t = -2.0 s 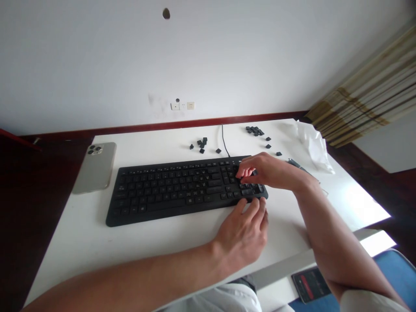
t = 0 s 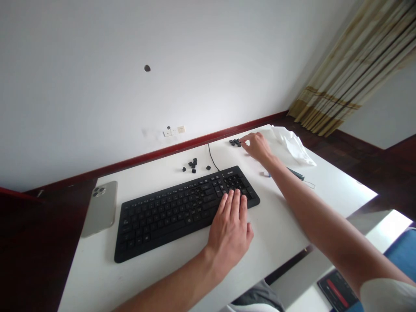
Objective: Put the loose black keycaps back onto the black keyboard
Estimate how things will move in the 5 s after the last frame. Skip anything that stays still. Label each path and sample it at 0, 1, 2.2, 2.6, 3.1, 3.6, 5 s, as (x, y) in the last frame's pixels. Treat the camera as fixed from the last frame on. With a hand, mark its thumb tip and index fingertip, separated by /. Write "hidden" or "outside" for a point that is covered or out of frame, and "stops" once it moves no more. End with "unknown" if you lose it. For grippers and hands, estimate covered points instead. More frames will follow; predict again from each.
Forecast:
black keycap: (239, 144) (235, 149) (234, 187) stops
right hand: (243, 142)/(240, 141) (238, 150)/(235, 150) (239, 186)/(232, 186) (238, 184)/(234, 186) stops

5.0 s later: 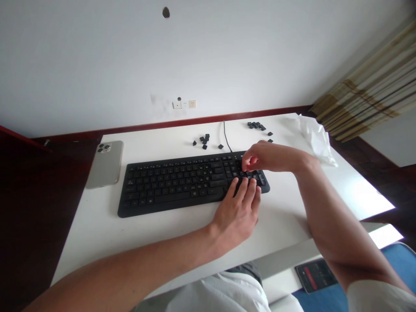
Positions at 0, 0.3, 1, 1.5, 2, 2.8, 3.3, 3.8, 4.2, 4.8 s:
black keycap: (263, 128) (263, 128) (263, 128) (263, 128) (263, 127) (254, 155) (254, 172) stops
left hand: (259, 210)/(260, 188) (259, 210)/(260, 188) (258, 210)/(261, 186) (258, 207)/(257, 179) (259, 207)/(257, 180) (260, 204)/(257, 176) stops
right hand: (249, 168)/(246, 173) (250, 170)/(247, 174) (248, 171)/(250, 166) (267, 126)/(266, 128) (264, 128)/(262, 128) (258, 158)/(254, 156) (255, 172)/(254, 172) stops

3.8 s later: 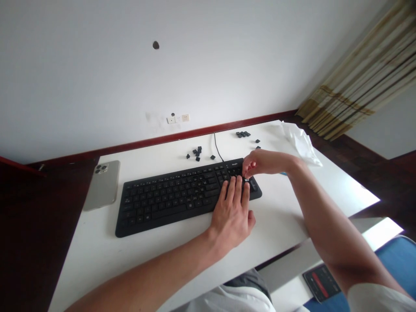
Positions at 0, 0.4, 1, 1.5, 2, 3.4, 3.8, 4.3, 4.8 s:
black keycap: hidden hidden hidden hidden hidden (231, 149) (233, 152) (231, 168) (232, 175)
right hand: (246, 176)/(245, 178) (245, 177)/(246, 176) (246, 176)/(246, 176) (247, 174)/(247, 177) (244, 171)/(244, 171) (231, 152)/(231, 149) (233, 157)/(234, 153) (233, 173)/(232, 168) (233, 174)/(231, 174)

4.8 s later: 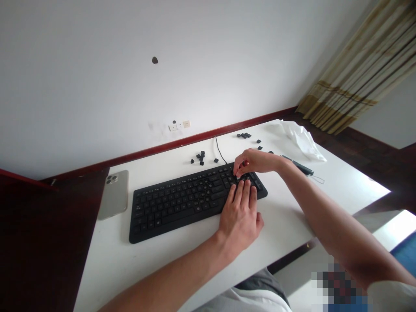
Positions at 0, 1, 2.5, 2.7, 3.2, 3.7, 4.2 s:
black keycap: hidden hidden hidden hidden (245, 137) (236, 149) (235, 153)
right hand: (237, 176)/(235, 175) (236, 177)/(240, 173) (242, 136)/(244, 134) (246, 134)/(245, 130) (247, 138)/(245, 135) (237, 150)/(238, 150) (235, 154)/(237, 154)

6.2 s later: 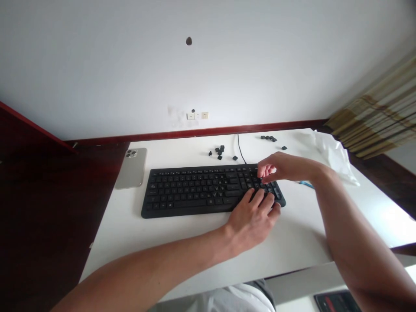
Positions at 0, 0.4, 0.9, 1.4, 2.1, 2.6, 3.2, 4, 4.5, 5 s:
black keycap: (274, 140) (274, 140) (274, 140) (274, 140) (274, 140) (274, 140) (274, 140) (259, 151) (258, 150) (255, 152)
left hand: (273, 217)/(278, 205) (272, 217)/(278, 204) (273, 217)/(278, 205) (273, 217)/(278, 205) (274, 216)/(278, 205) (274, 217)/(280, 200) (271, 212)/(270, 187) stops
right hand: (262, 181)/(262, 180) (261, 181)/(262, 180) (261, 180)/(262, 180) (261, 180)/(262, 180) (259, 178)/(262, 178) (260, 179)/(266, 174) (276, 141)/(274, 135) (260, 151)/(260, 151) (258, 152)/(257, 150) (254, 156)/(254, 151)

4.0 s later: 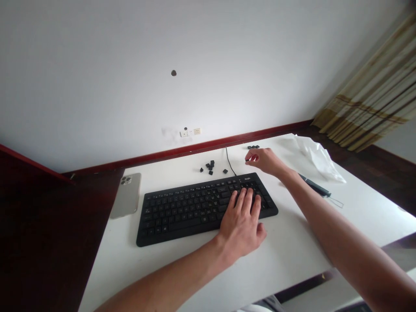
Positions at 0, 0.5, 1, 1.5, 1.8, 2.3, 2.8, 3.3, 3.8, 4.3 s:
black keycap: (247, 162) (246, 161) (244, 163) (245, 162) (248, 165) (255, 187) stops
right hand: (248, 162)/(248, 161) (246, 163)/(245, 161) (244, 167)/(243, 162) (246, 164)/(244, 164) (250, 166)/(247, 165) (261, 191)/(254, 186) (260, 191)/(255, 188) (260, 190)/(255, 188) (258, 189)/(255, 187) (257, 188)/(256, 187)

